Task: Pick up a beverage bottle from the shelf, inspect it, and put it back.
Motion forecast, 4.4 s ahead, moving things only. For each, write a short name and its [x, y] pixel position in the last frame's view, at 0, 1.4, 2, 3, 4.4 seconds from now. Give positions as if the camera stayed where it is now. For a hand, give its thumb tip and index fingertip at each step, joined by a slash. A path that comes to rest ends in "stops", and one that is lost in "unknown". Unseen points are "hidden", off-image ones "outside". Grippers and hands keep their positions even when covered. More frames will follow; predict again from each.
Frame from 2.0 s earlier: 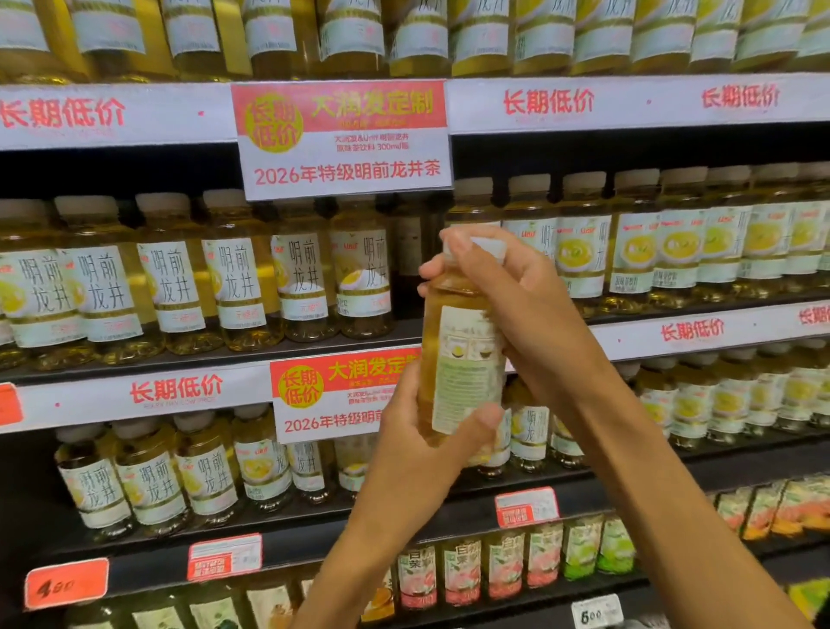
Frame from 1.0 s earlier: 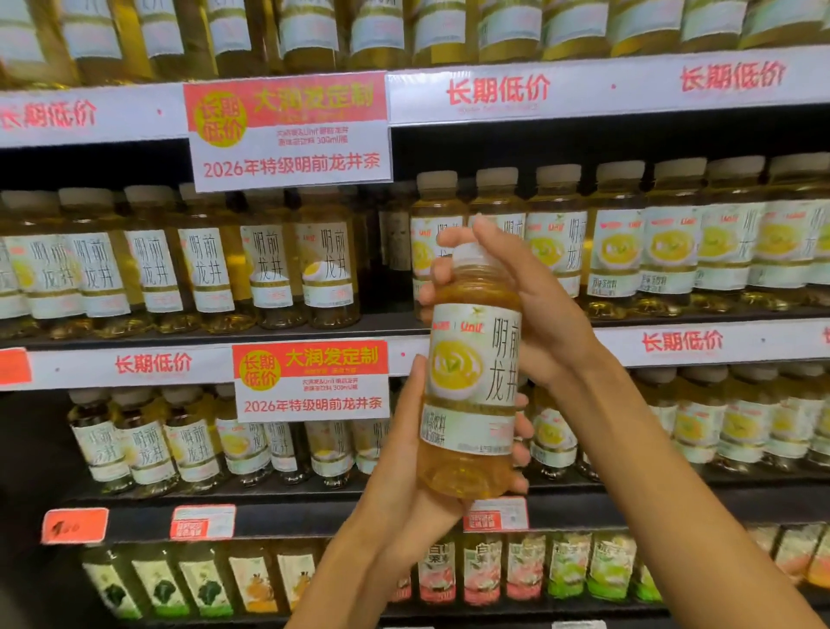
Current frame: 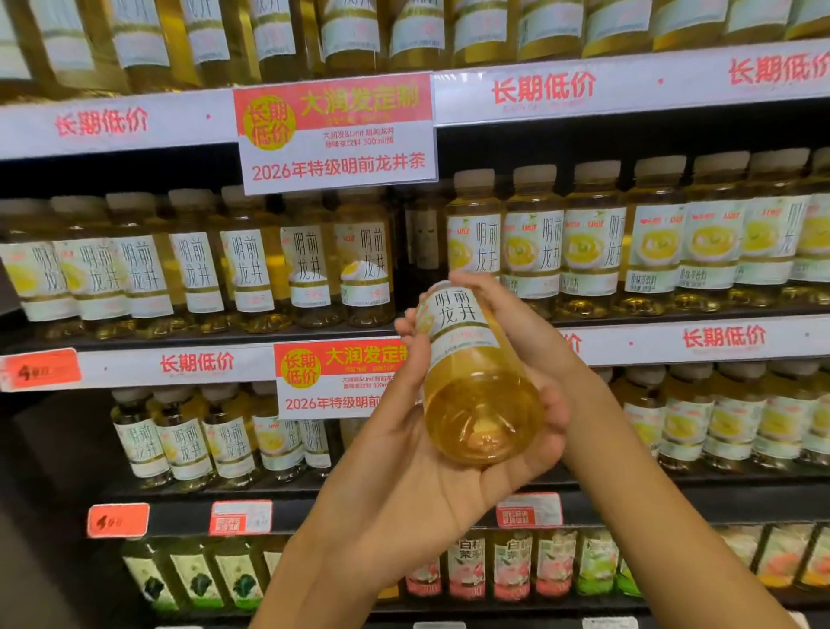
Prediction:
white-capped Longjing tea bottle: [469, 366] [448, 322] [432, 271] [414, 258] [418, 254]
left hand: [455, 345]/[537, 376] [461, 391]/[435, 313] [420, 312]/[413, 285] [441, 317]/[384, 261] [502, 323]/[445, 256]
right hand: [443, 274]/[420, 300] [437, 331]/[431, 216] [430, 246]/[449, 212] [409, 244]/[446, 198] [459, 240]/[514, 204]

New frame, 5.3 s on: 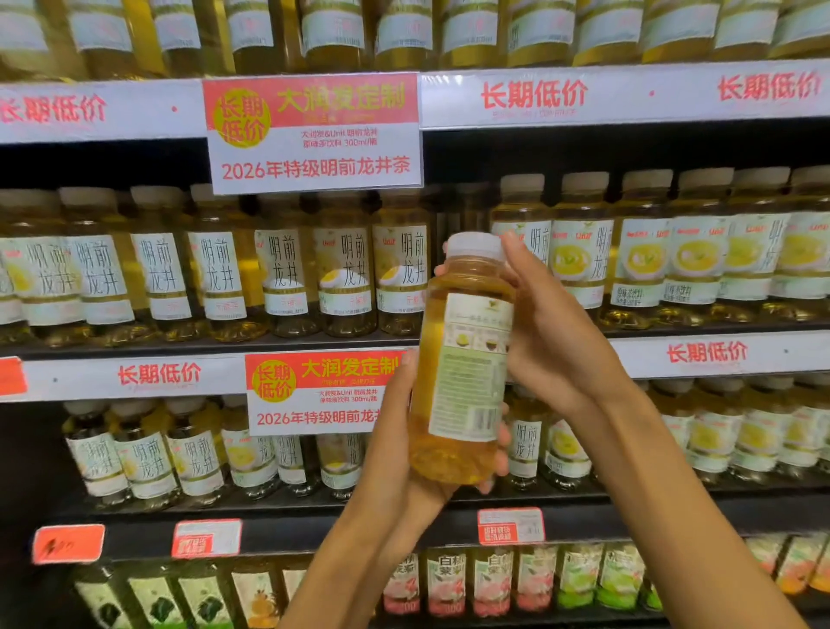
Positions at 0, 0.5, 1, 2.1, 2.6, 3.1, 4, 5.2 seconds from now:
white-capped Longjing tea bottle: [464, 361] [465, 382] [488, 388] [465, 343] [476, 331] [472, 269] [456, 257] [455, 254]
white-capped Longjing tea bottle: [523, 233] [523, 233] [523, 233] [523, 233] [523, 233] [523, 233] [523, 233] [523, 259]
left hand: [423, 346]/[515, 395] [429, 369]/[495, 376] [464, 372]/[508, 363] [506, 418]/[482, 352] [499, 378]/[457, 304] [496, 325]/[450, 283] [470, 320]/[427, 275] [533, 359]/[489, 288]
right hand: [497, 236]/[433, 257] [475, 246]/[432, 277] [496, 252]/[451, 280] [475, 276]/[463, 226] [469, 376]/[469, 267] [459, 252]/[493, 179] [458, 249]/[481, 201] [476, 271]/[523, 196]

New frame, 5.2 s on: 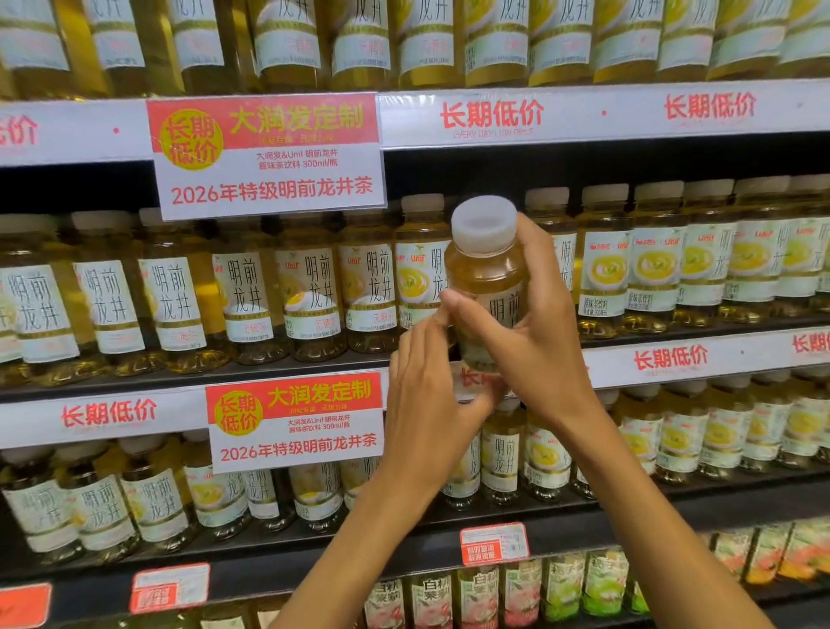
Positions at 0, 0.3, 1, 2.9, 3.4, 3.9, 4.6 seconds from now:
white-capped Longjing tea bottle: [488, 285] [472, 336] [481, 424] [607, 367] [588, 364] [554, 291] [502, 273]
left hand: [506, 376]/[459, 305] [515, 399]/[484, 343] [445, 396]/[520, 411] [574, 353]/[654, 360] [655, 402]/[631, 379] [552, 360]/[503, 296] [520, 322]/[466, 300]
right hand: [444, 291]/[487, 214] [476, 264]/[463, 245] [507, 283]/[467, 266] [562, 260]/[528, 285] [544, 254]/[494, 272] [553, 284]/[558, 186] [506, 257]/[519, 223]

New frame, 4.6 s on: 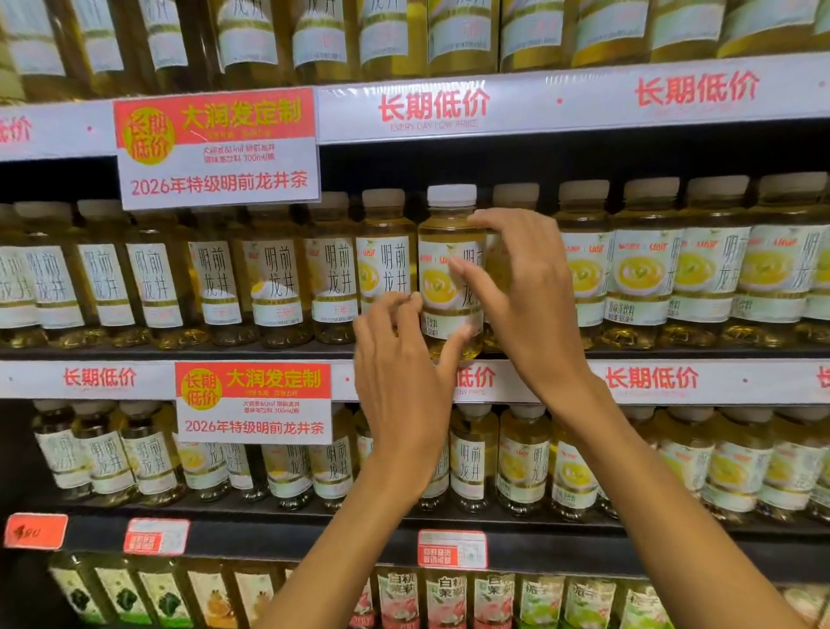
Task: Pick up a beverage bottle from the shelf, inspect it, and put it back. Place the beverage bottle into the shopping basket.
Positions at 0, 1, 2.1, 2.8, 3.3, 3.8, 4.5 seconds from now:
white-capped Longjing tea bottle: [515, 214] [511, 267] [579, 404] outside hidden hidden hidden
left hand: [467, 325]/[421, 298] [472, 334]/[450, 289] [550, 406]/[597, 399] outside unknown
right hand: [453, 256]/[472, 220] [487, 240]/[543, 183] [607, 295]/[578, 303] outside unknown

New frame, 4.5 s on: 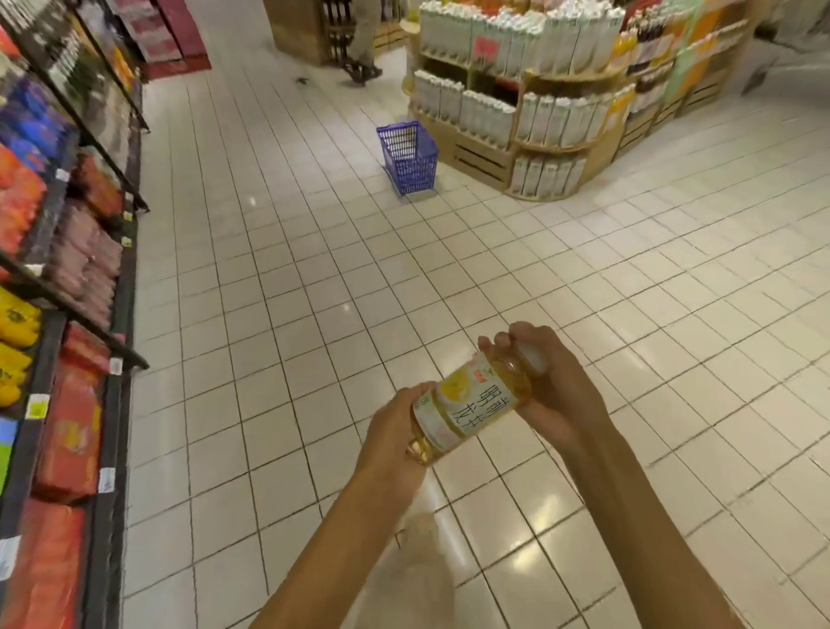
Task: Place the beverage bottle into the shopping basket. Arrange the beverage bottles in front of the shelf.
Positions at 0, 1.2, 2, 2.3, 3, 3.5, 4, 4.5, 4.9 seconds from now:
white-capped Longjing tea bottle: [473, 399] [432, 21] [414, 79] [412, 142] [411, 165] [412, 159] [412, 159] hidden hidden
left hand: [436, 396]/[449, 397] [422, 47]/[425, 49] [406, 92]/[408, 86] [404, 146]/[406, 148] [402, 165]/[406, 166] [418, 50]/[420, 47] [440, 44]/[443, 49] [452, 94]/[449, 106] [507, 160]/[498, 171]
right hand: [510, 326]/[520, 335] [445, 8]/[443, 9] [416, 77]/[420, 81] [418, 141]/[417, 142] [421, 167]/[419, 169] [441, 47]/[439, 46] [442, 60]/[447, 56] [418, 118]/[422, 121] [392, 188]/[403, 193]

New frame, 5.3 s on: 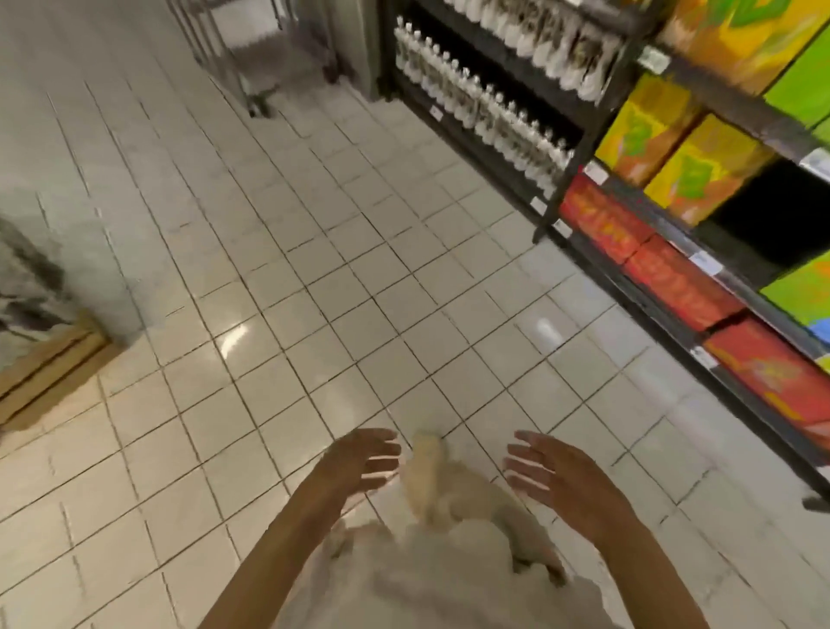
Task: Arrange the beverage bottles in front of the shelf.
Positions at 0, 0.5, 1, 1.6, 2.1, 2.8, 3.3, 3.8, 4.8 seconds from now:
left hand: [378, 436]/[399, 439] [339, 142]/[354, 146] outside/[444, 0] outside outside outside outside outside outside
right hand: [528, 443]/[512, 438] [460, 141]/[457, 140] [497, 34]/[497, 38] outside outside outside outside outside outside

